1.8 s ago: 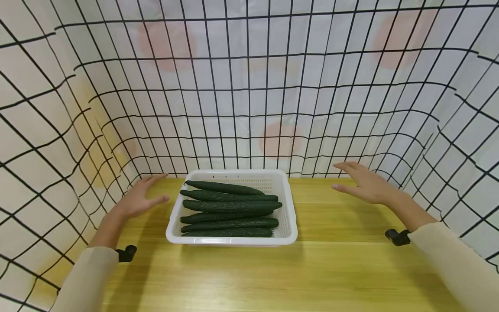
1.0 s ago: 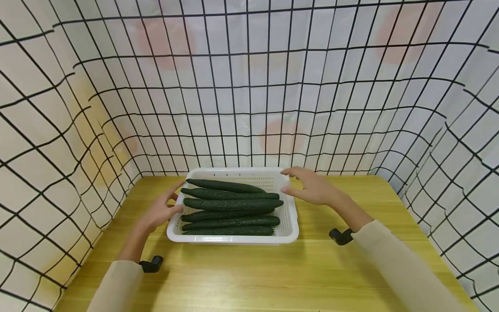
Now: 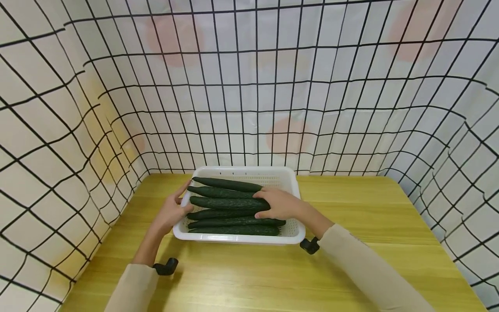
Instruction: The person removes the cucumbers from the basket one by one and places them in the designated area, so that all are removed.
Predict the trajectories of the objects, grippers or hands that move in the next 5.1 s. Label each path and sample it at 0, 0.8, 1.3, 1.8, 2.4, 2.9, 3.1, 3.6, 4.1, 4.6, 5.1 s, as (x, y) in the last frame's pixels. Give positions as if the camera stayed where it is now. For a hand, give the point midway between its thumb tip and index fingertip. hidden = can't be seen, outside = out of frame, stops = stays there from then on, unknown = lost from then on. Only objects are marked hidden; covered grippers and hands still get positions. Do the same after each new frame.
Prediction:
dark green cucumber: (239, 204) (239, 202) (252, 191) (288, 181) (332, 182) (354, 185) (354, 187) (345, 191) stops
right hand: (258, 206) (252, 201) (262, 190) (298, 181) (341, 181) (365, 185) (363, 187) (352, 189) (353, 190) (338, 178) (303, 175)

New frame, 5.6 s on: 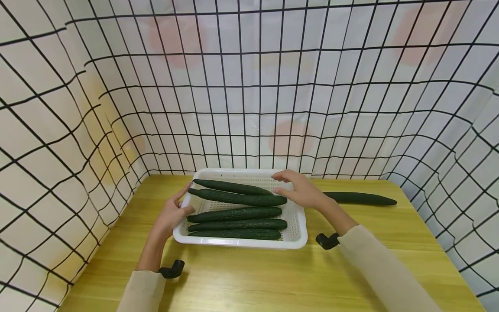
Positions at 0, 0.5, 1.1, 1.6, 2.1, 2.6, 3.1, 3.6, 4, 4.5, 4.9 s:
dark green cucumber: (239, 199) (239, 199) (239, 199) (236, 202) (236, 204) (234, 199) (239, 196) (261, 185) (289, 186) (323, 188) (351, 193)
right hand: (277, 184) (261, 191) (256, 199) (256, 202) (254, 204) (252, 199) (252, 195) (278, 187) (304, 186) (336, 189) (361, 194)

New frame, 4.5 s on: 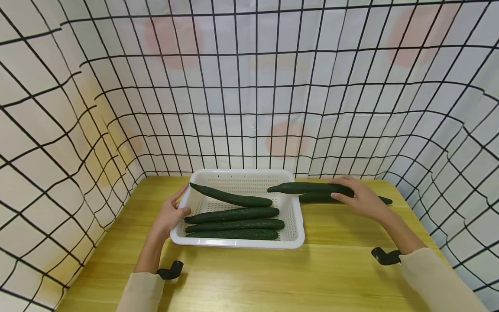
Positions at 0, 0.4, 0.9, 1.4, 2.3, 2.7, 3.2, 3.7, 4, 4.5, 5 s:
dark green cucumber: (320, 188) (347, 193) (352, 201) (351, 206) stops
right hand: (333, 188) (357, 194) (363, 202) (358, 206) (337, 187) (308, 177) (272, 168) (247, 169) (238, 177) (233, 190) (233, 199)

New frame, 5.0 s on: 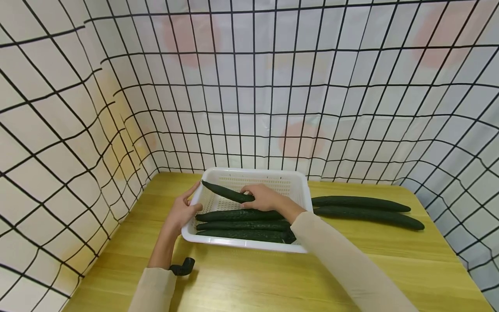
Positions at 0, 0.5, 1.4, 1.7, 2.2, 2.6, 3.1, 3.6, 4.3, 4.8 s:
dark green cucumber: (241, 198) (242, 194) (261, 181) (280, 180) (318, 186) (349, 190) (374, 202) (369, 218) (363, 224) (363, 222)
right hand: (244, 199) (243, 195) (263, 181) (282, 182) (318, 187) (346, 188) (369, 201) (363, 217) (360, 223) (361, 222)

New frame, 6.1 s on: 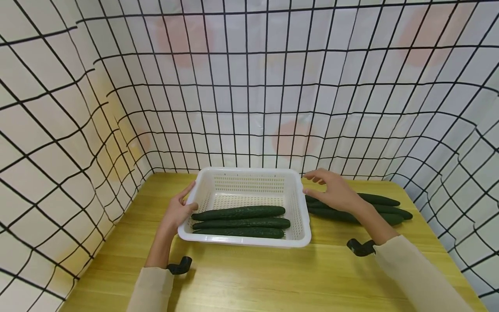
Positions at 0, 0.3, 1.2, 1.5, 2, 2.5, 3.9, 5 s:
dark green cucumber: (239, 211) (239, 211) (239, 211) (239, 211) (239, 211) (238, 213) (243, 200) (278, 190)
right hand: (307, 184) (286, 180) (245, 186) (241, 188) (240, 201) (241, 211) (245, 200) (282, 191)

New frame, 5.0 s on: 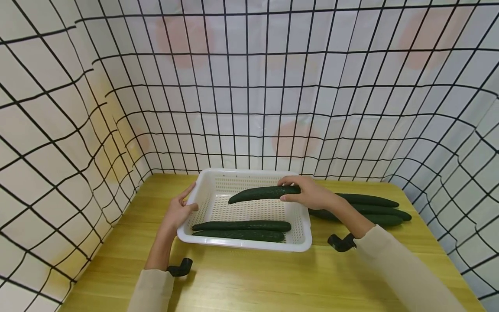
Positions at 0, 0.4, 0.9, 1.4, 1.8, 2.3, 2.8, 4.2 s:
dark green cucumber: (278, 192) (304, 190) (340, 193) (361, 206) (364, 215) (366, 224) (366, 228) (363, 228)
right hand: (282, 192) (306, 190) (338, 192) (359, 204) (362, 215) (360, 223) (359, 228) (314, 194)

